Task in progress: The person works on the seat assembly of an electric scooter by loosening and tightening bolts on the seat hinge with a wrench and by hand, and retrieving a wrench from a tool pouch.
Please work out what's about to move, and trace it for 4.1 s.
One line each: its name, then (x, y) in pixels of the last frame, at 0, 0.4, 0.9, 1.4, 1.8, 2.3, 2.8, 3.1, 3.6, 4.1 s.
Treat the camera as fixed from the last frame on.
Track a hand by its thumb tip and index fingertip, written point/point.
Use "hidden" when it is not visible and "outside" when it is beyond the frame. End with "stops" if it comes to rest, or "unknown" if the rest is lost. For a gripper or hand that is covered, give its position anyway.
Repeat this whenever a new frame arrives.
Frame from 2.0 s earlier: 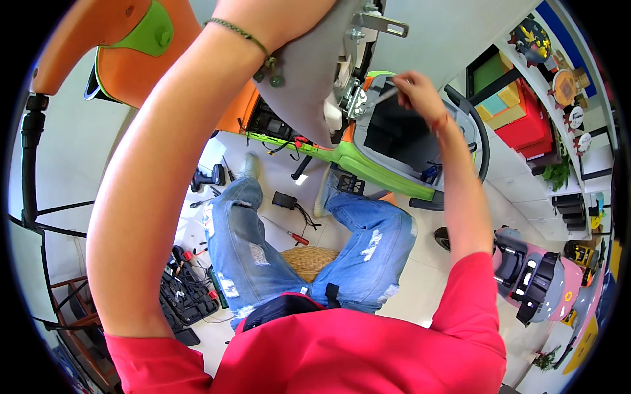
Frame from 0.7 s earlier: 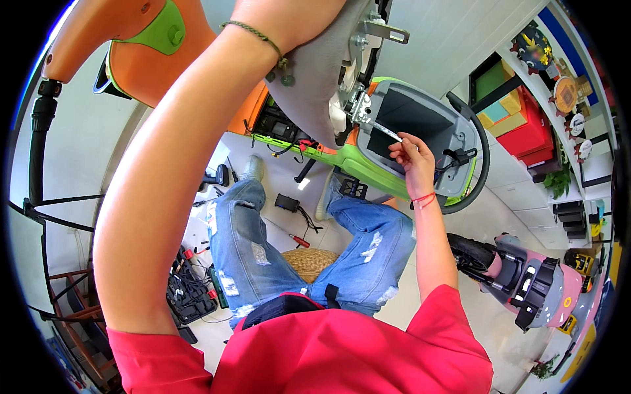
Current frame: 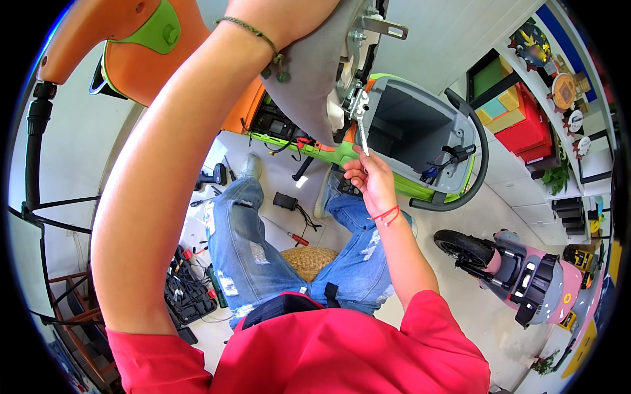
silver combination wrench: (364, 141) (382, 101) (373, 89) (357, 117) (403, 144) (381, 145) (355, 137) (353, 137) (372, 131) (365, 89)
right hand: (363, 153)/(354, 149) (396, 90)/(392, 93) (382, 86)/(381, 90) (352, 128)/(356, 114) (407, 138)/(398, 136) (394, 157)/(389, 149) (362, 155)/(357, 146) (350, 154)/(350, 145) (380, 139)/(379, 132) (371, 80)/(372, 87)

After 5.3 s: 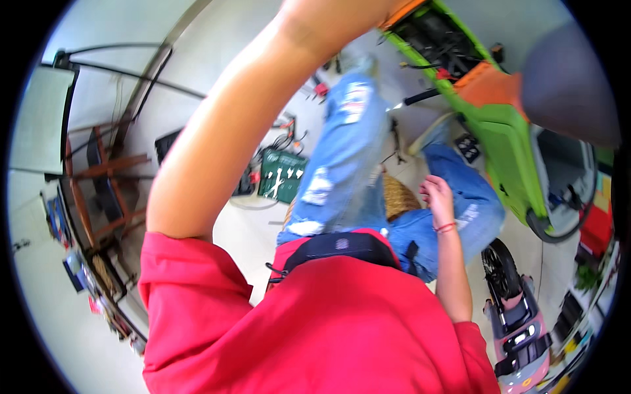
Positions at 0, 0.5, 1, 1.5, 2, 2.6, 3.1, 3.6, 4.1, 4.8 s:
silver combination wrench: hidden (265, 208) (282, 205) hidden hidden hidden hidden hidden hidden hidden
second silver combination wrench: hidden (274, 182) (290, 188) (272, 175) (352, 195) (547, 144) (535, 117) (539, 115) (545, 106) (536, 77)
small metal hinge nut: hidden hidden hidden hidden hidden (544, 95) (544, 95) (541, 93) (535, 92) (528, 90)
left hand: outside (264, 212)/(264, 214) (289, 194)/(290, 197) (276, 179)/(273, 182) (331, 196)/(329, 179) (357, 122)/(361, 105) (366, 100)/(368, 84) (388, 90)/(387, 78) stops
right hand: (427, 182)/(425, 178) (424, 172)/(423, 171) (442, 217)/(441, 209) (403, 190)/(403, 185) (383, 190)/(371, 184) (555, 169)/(549, 160) (546, 137)/(537, 129) (549, 134)/(540, 139) (558, 113)/(557, 121) (552, 71)/(551, 66)

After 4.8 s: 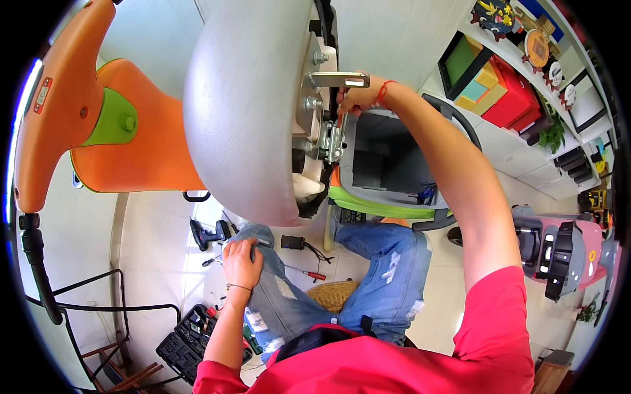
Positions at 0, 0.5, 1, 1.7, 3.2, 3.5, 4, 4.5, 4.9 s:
second silver combination wrench: (342, 126) (338, 120) (353, 123) (354, 174) (370, 173) (357, 175) (351, 176) (373, 158) (342, 124)
right hand: (341, 111)/(341, 105) (334, 98)/(338, 102) (362, 107)/(358, 109) (371, 192)/(369, 180) (391, 187)/(384, 176) (373, 192)/(368, 181) (363, 197)/(355, 192) (390, 156)/(386, 158) (343, 101)/(346, 104)

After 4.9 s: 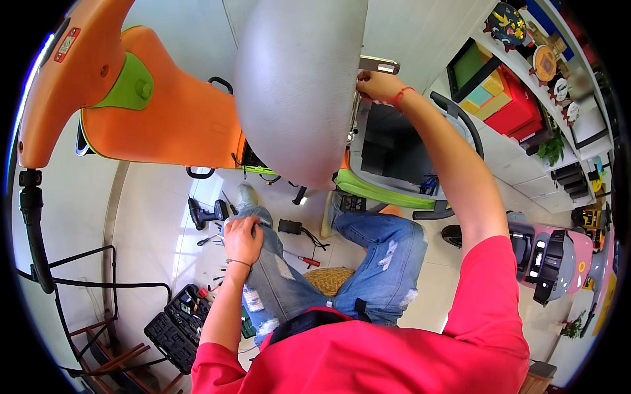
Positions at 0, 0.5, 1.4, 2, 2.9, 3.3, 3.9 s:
small metal hinge nut: (351, 136) (350, 136) (351, 136) hidden hidden hidden (321, 248)
left hand: (258, 226)/(258, 222) (260, 224)/(260, 219) (259, 224)/(258, 221) (259, 224)/(258, 221) (259, 224)/(258, 221) (259, 224)/(258, 220) (301, 227)/(316, 230)
right hand: (359, 90)/(360, 93) (355, 79)/(355, 85) (350, 139)/(358, 138) (354, 141)/(360, 135) (357, 143)/(359, 134) (359, 143)/(359, 135) (322, 254)/(323, 245)

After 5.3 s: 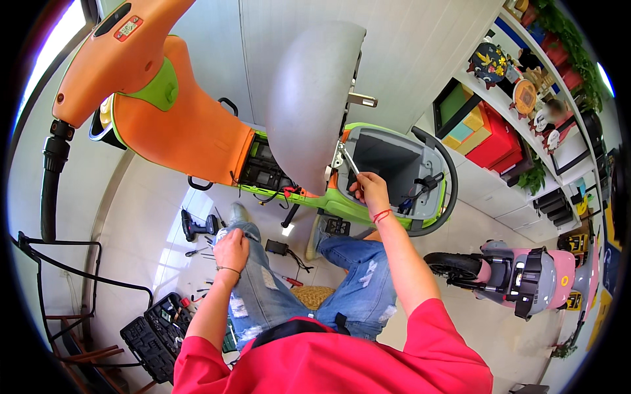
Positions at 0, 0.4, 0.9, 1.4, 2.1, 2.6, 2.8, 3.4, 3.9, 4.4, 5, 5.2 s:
second silver combination wrench: (350, 162) (351, 162) (353, 161) (368, 153) hidden hidden hidden (343, 133) (356, 149) (354, 166) stops
right hand: (360, 174)/(354, 176) (361, 175)/(357, 183) (363, 172)/(362, 180) (374, 149)/(382, 156) (370, 128)/(375, 137) (363, 125)/(370, 130) (359, 119)/(362, 123) (344, 110)/(351, 119) (376, 155)/(366, 152) (367, 176)/(359, 174) (369, 172)/(363, 176) (362, 171)/(360, 172)

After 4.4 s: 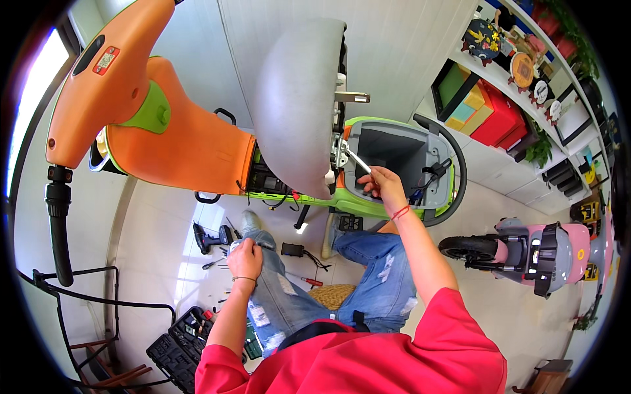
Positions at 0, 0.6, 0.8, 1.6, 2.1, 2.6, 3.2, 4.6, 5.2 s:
second silver combination wrench: (359, 162) (363, 159) (358, 157) (361, 144) (368, 134) (371, 132) hidden (351, 160) (349, 160)
right hand: (373, 170)/(365, 169) (375, 165)/(370, 170) (368, 165)/(366, 166) (364, 149)/(368, 147) (376, 135)/(374, 128) (380, 125)/(377, 125) (348, 107)/(351, 109) (360, 175)/(359, 163) (352, 178)/(355, 164)

